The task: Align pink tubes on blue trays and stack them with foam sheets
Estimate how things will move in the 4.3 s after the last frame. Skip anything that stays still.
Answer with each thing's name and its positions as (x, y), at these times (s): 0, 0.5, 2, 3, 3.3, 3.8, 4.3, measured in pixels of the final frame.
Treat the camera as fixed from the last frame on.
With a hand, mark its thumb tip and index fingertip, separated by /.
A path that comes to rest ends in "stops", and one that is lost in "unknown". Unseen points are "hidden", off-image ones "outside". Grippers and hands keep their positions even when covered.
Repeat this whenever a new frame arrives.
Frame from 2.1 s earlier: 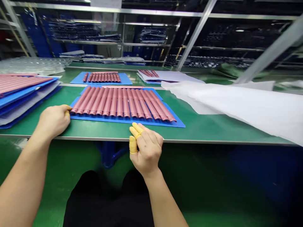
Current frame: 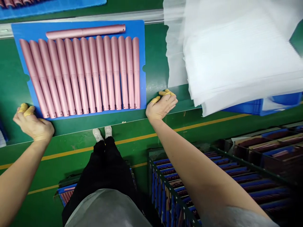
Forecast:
white foam sheet: (239, 54) (239, 54) (239, 54) (239, 54) (239, 54) (233, 45) (217, 36)
left hand: (44, 116)/(34, 106) (45, 118)/(39, 107) (49, 117)/(44, 106) (37, 123)/(31, 113) (45, 161)/(46, 157) (121, 141)/(119, 138) (171, 59)/(164, 61)
right hand: (156, 100)/(157, 96) (155, 100)/(158, 96) (155, 99)/(163, 98) (166, 98)/(165, 94) (201, 89)/(205, 87) (231, 77)/(224, 76) unknown

